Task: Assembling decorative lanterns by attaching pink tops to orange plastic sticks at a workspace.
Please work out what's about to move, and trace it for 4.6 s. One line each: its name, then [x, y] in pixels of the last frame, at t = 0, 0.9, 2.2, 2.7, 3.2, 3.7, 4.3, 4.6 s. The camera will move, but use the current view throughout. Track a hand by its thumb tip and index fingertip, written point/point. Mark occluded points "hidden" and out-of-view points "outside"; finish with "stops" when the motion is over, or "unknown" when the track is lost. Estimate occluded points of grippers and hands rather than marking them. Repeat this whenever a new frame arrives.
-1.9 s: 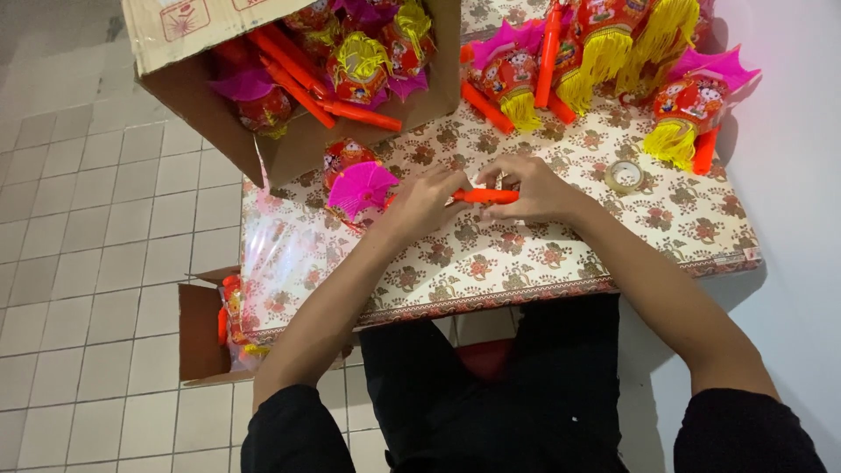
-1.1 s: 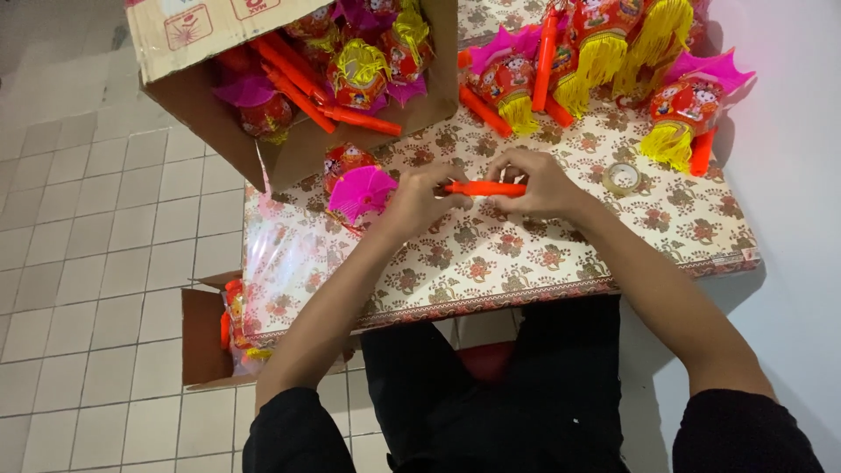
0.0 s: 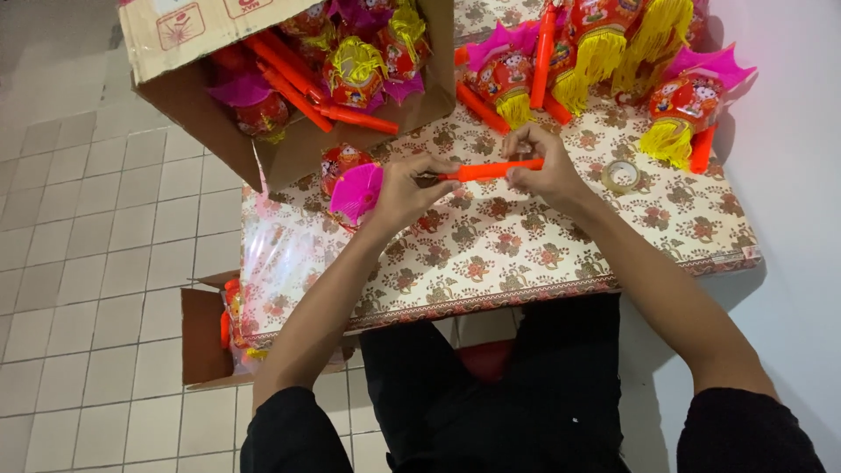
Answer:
orange plastic lantern handle: [494, 171] [493, 162] [482, 167] [485, 181] [484, 186] [482, 182] [483, 171] [501, 135]
red lantern with pink top and yellow tassel: [351, 181] [351, 181] [351, 181] [351, 181] [351, 181] [351, 181] [351, 181] [395, 173]
left hand: [458, 184]/[455, 168] [455, 178]/[452, 163] [451, 171]/[449, 162] [465, 181]/[466, 179] [468, 189]/[473, 181] [462, 190]/[464, 173] [454, 177]/[456, 156] [410, 141]/[408, 120]
right hand: [503, 174]/[511, 158] [512, 138]/[512, 149] [486, 175]/[485, 173] [481, 180]/[484, 189] [480, 184]/[487, 200] [479, 193]/[480, 178] [485, 173]/[483, 182] [500, 144]/[504, 133]

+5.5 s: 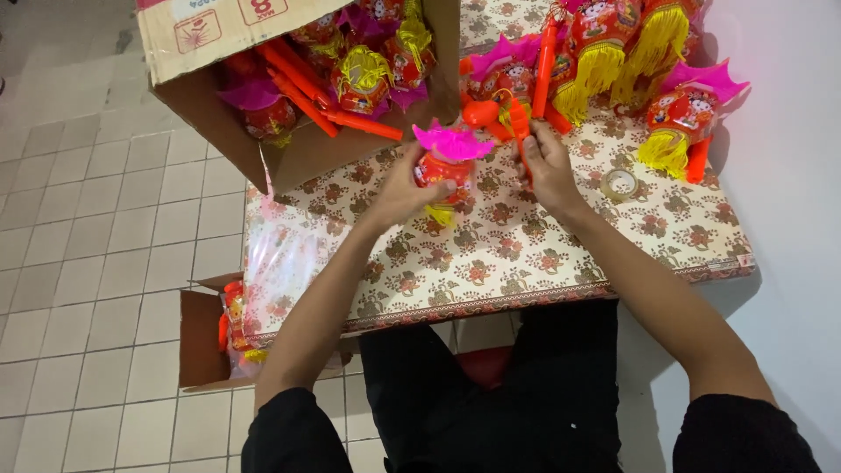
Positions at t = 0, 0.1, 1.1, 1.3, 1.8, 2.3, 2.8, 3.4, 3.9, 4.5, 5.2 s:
orange plastic lantern handle: [522, 134] [524, 133] [523, 141] [524, 149] [516, 140] [513, 139] [512, 141] [515, 155] [508, 145] stops
red lantern with pink top and yellow tassel: [445, 171] [452, 173] [458, 180] stops
right hand: [530, 138]/[513, 132] [533, 138]/[515, 132] [533, 132]/[507, 141] [527, 140]/[504, 141] [519, 140]/[505, 155] [516, 141]/[501, 157] [515, 142]/[503, 158] [518, 152]/[496, 144] [510, 151]/[497, 139] stops

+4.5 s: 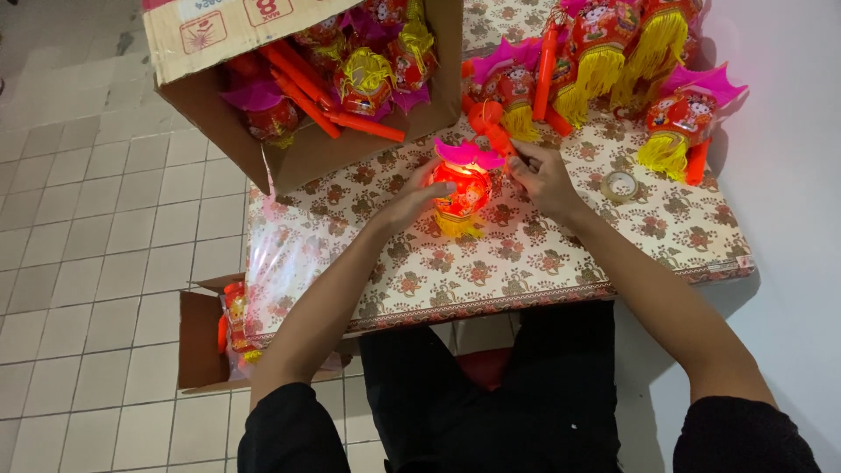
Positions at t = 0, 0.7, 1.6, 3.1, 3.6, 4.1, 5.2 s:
orange plastic lantern handle: [505, 148] [505, 148] [496, 151] [497, 150] [497, 151] [500, 151] [502, 173]
red lantern with pink top and yellow tassel: [461, 185] [463, 185] [463, 188] [463, 187] [464, 187] [465, 188] [404, 170]
left hand: [452, 191]/[445, 158] [450, 193]/[444, 159] [457, 191]/[446, 160] [458, 191]/[447, 159] [459, 191]/[448, 159] [447, 193]/[444, 159] [411, 151]/[421, 129]
right hand: [509, 156]/[497, 150] [507, 160]/[500, 148] [511, 169]/[499, 144] [512, 168]/[497, 145] [513, 171]/[500, 148] [505, 159]/[499, 154] [503, 171]/[496, 168]

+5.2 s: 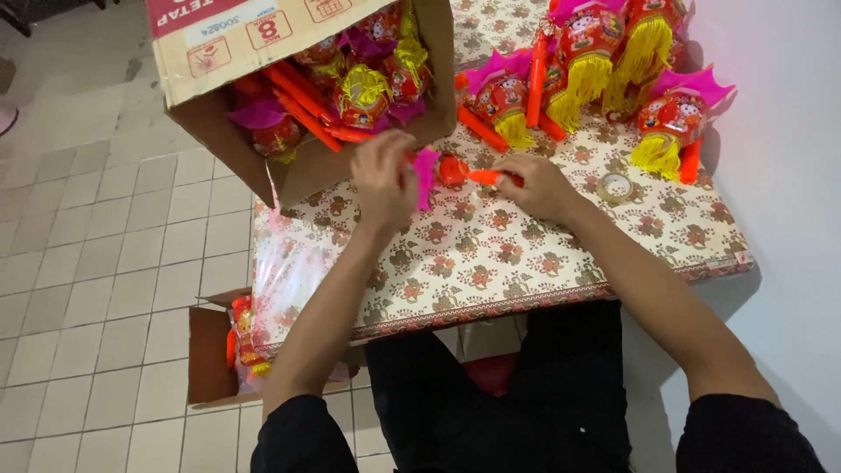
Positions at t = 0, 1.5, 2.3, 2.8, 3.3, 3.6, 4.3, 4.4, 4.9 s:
orange plastic lantern handle: [497, 179] [490, 194] [491, 193] [486, 191] stops
left hand: [407, 161]/[416, 139] [463, 186]/[469, 179] [468, 190]/[468, 182] [474, 198]/[464, 183] [472, 191]/[458, 178] [471, 189]/[457, 180] stops
right hand: [497, 177]/[491, 174] [485, 195]/[477, 185] [482, 198]/[478, 186] [482, 199]/[482, 184] [479, 192]/[477, 180] [479, 199]/[480, 179] [471, 201]/[474, 182] stops

